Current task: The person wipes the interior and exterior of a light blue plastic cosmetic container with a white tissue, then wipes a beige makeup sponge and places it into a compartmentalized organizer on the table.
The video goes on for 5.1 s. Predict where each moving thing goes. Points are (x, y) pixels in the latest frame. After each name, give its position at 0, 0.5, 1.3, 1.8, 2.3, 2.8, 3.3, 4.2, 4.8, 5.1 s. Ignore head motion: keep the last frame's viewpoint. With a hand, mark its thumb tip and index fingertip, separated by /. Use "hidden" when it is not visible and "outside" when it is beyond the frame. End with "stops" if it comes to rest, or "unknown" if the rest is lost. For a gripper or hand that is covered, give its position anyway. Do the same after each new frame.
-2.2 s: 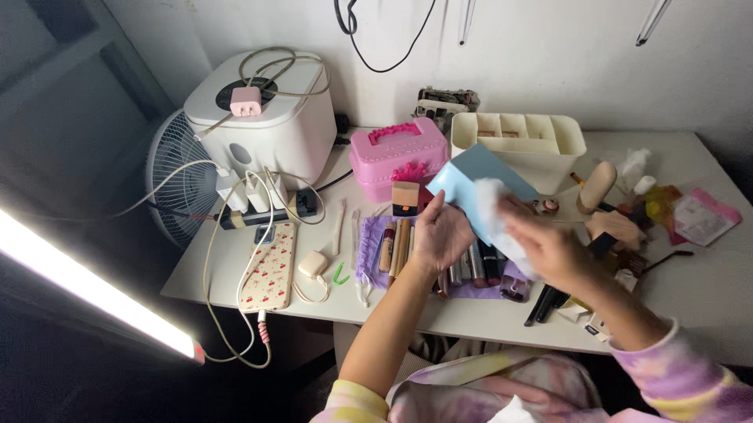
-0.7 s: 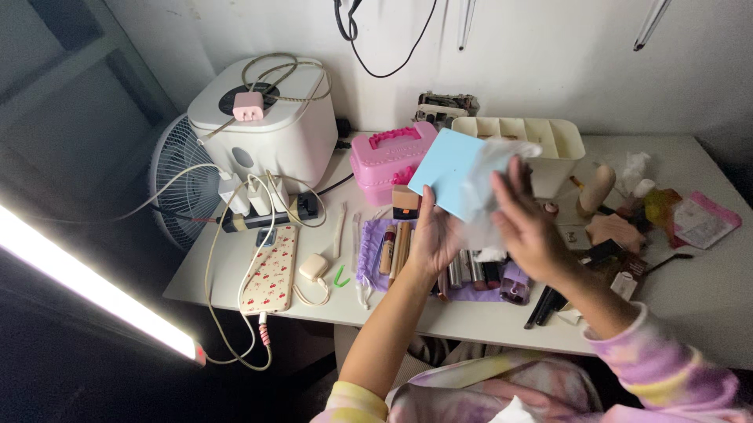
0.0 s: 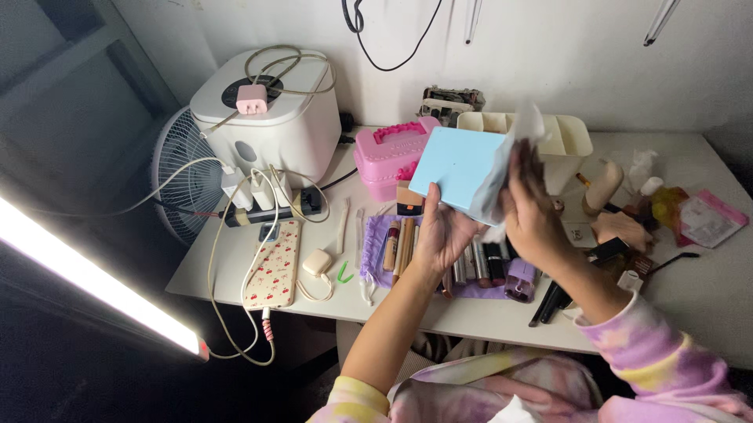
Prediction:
light blue plastic container: (461, 170) (465, 166) (520, 178) (502, 182) (491, 186) (510, 195) (508, 194) (511, 193) (508, 188) (512, 200)
white tissue: (508, 159) (547, 207) (583, 201) (569, 201) (518, 174) (545, 269) (552, 253) (513, 205) (510, 223) (524, 194)
left hand: (430, 186)/(468, 173) (417, 182)/(462, 166) (499, 248)/(460, 167) (496, 233)/(465, 163) (487, 229)/(465, 174) (504, 241)/(473, 173) (501, 239)/(471, 183) (505, 237)/(470, 196) (494, 230)/(464, 190) (498, 241)/(479, 185)
right hand: (504, 190)/(517, 146) (563, 195)/(551, 188) (578, 151)/(564, 157) (578, 155)/(557, 161) (510, 215)/(503, 185) (514, 205)/(515, 202) (536, 187)/(528, 186) (528, 203)/(516, 201) (525, 230)/(515, 221) (533, 204)/(527, 190)

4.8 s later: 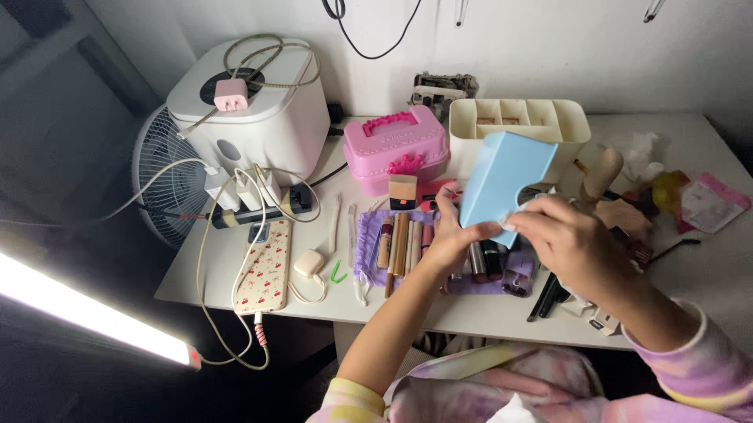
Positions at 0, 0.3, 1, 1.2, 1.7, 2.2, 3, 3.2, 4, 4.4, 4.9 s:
light blue plastic container: (506, 182) (510, 195) (506, 198) (514, 189) (517, 187) (520, 189) (509, 195) stops
white tissue: (508, 221) (522, 190) (542, 253) (500, 200) (488, 213) (488, 218) (585, 223) (573, 235) (551, 176) (549, 174) (542, 180)
left hand: (492, 227)/(460, 184) (496, 238)/(475, 180) (505, 244)/(491, 180) (507, 244)/(486, 176) (504, 243)/(486, 175) (503, 249)/(490, 177) (488, 242)/(486, 173) (487, 241)/(483, 174) (497, 245)/(489, 174) (506, 249)/(490, 176) (506, 247)/(489, 174)
right hand: (524, 227)/(513, 219) (532, 201)/(526, 186) (527, 183)/(516, 181) (513, 203)/(500, 198) (503, 217)/(491, 216) (508, 224)/(494, 218) (572, 170)/(576, 163) (556, 198)/(555, 187) (526, 184)/(550, 156) (521, 180)/(557, 154) (519, 184)/(550, 154)

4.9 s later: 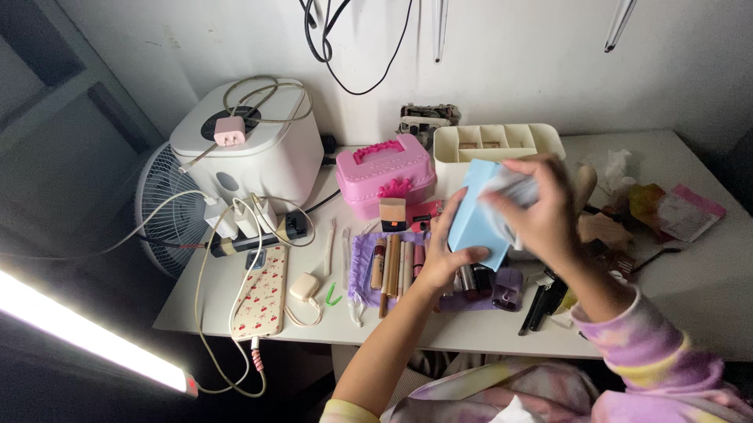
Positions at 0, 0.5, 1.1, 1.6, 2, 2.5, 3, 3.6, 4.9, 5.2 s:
light blue plastic container: (480, 214) (488, 204) (484, 197) (463, 212) (467, 215) (460, 210) (461, 210) stops
white tissue: (506, 194) (559, 188) (523, 238) (520, 241) (508, 234) (497, 245) (499, 252) stops
left hand: (482, 258)/(463, 191) (483, 256)/(442, 182) (493, 265)/(432, 180) (492, 259)/(435, 182) (488, 248)/(427, 187) (476, 233)/(421, 185) (481, 238)/(423, 186) (483, 239)/(426, 187) stops
right hand: (486, 199)/(511, 171) (580, 155)/(568, 156) (515, 241)/(515, 227) (528, 245)/(514, 230) (498, 225)/(505, 229) (481, 228)/(489, 218) (483, 241)/(489, 223) (487, 253)/(494, 230) (491, 242)/(493, 230) (489, 240)/(493, 234)

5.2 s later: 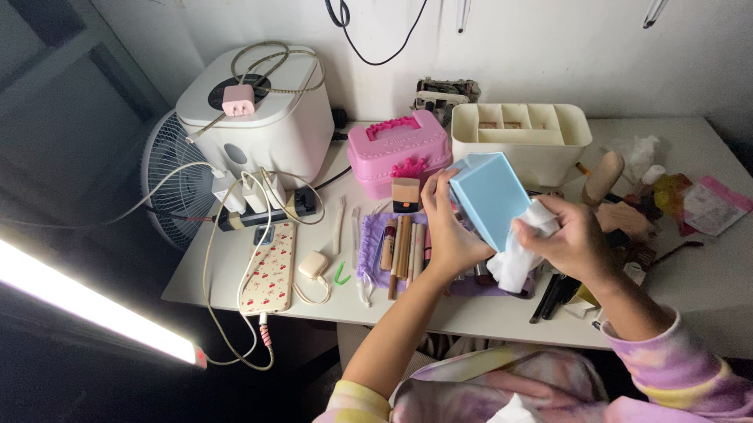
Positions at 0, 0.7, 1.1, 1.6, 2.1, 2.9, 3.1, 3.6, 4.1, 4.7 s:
light blue plastic container: (489, 197) (495, 196) (493, 196) (495, 196) (495, 196) (493, 194) (500, 203) (498, 199) (516, 207) (494, 189)
white tissue: (521, 244) (522, 243) (524, 245) (521, 248) (521, 250) (519, 246) (530, 262) (539, 236) (575, 222) (538, 237)
left hand: (504, 227)/(453, 169) (512, 229)/(460, 170) (507, 227)/(460, 171) (515, 232)/(464, 174) (510, 231)/(465, 174) (514, 232)/(462, 172) (515, 236)/(464, 173) (510, 245)/(484, 178) (516, 250)/(461, 169) (506, 229)/(439, 179)
right hand: (511, 228)/(515, 221) (525, 215)/(527, 220) (527, 221)/(527, 217) (524, 225)/(528, 231) (525, 226)/(526, 228) (528, 217)/(529, 218) (535, 239)/(533, 220) (539, 185)/(539, 188) (578, 161)/(565, 160) (540, 221)/(553, 199)

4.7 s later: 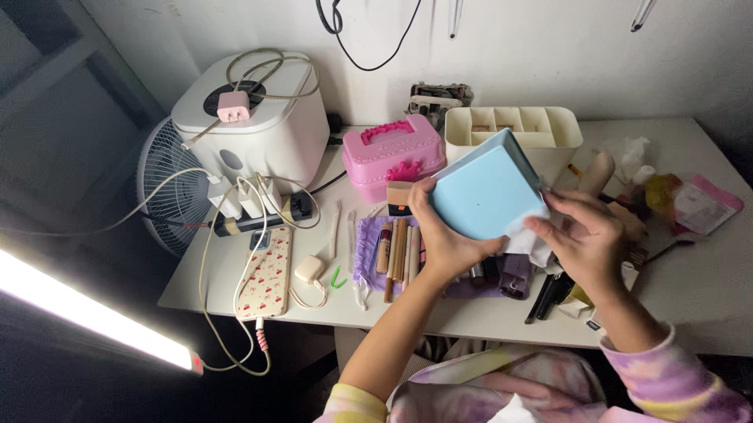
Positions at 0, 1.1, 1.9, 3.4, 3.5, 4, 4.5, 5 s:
light blue plastic container: (487, 190) (478, 190) (501, 196) (462, 201) (457, 190) (465, 182) (514, 171) (596, 169)
white tissue: (532, 237) (524, 222) (599, 204) (601, 247) (594, 249) (587, 269) (621, 250) (691, 230)
left hand: (500, 230)/(433, 182) (500, 229)/(437, 187) (491, 233)/(473, 213) (406, 195)/(488, 207) (407, 206)/(469, 189) (473, 228)/(471, 190) (510, 233)/(476, 174) (461, 157)/(465, 141)
right hand: (533, 221)/(545, 200) (537, 186)/(537, 166) (653, 155)/(658, 143) (565, 205)/(576, 169) (547, 222)/(549, 194) (513, 229)/(517, 205) (584, 203)/(574, 192) (664, 197)/(640, 178)

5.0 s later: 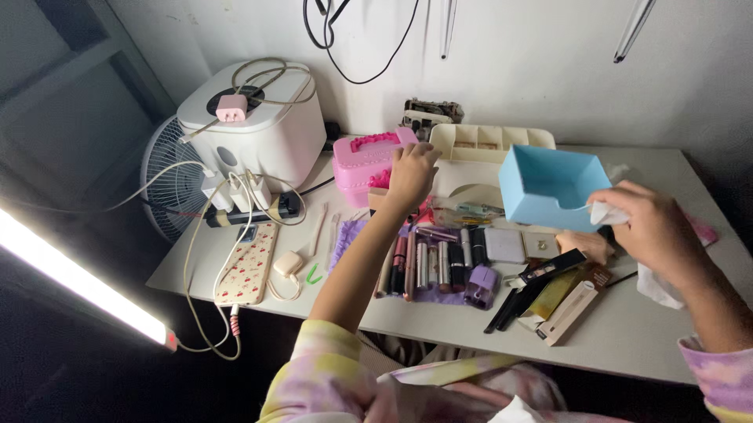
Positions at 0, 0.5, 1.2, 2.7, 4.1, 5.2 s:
light blue plastic container: (553, 188) (582, 169) (567, 189) (615, 203) (574, 193) (601, 193)
white tissue: (635, 253) (652, 228) (635, 225) (681, 240) (637, 227) (679, 238)
cream compartment organizer: (489, 159) (485, 154) (493, 146) (492, 145) (489, 136) (475, 143)
left hand: (435, 169)/(439, 154) (448, 168)/(440, 160) (459, 138)/(451, 134) (463, 130)/(468, 129) (466, 118)/(458, 119) (457, 140)/(451, 147)
right hand: (613, 219)/(592, 199) (641, 211)/(620, 187) (633, 226)/(610, 203) (685, 243)/(661, 217) (642, 228)/(618, 206) (675, 235)/(652, 210)

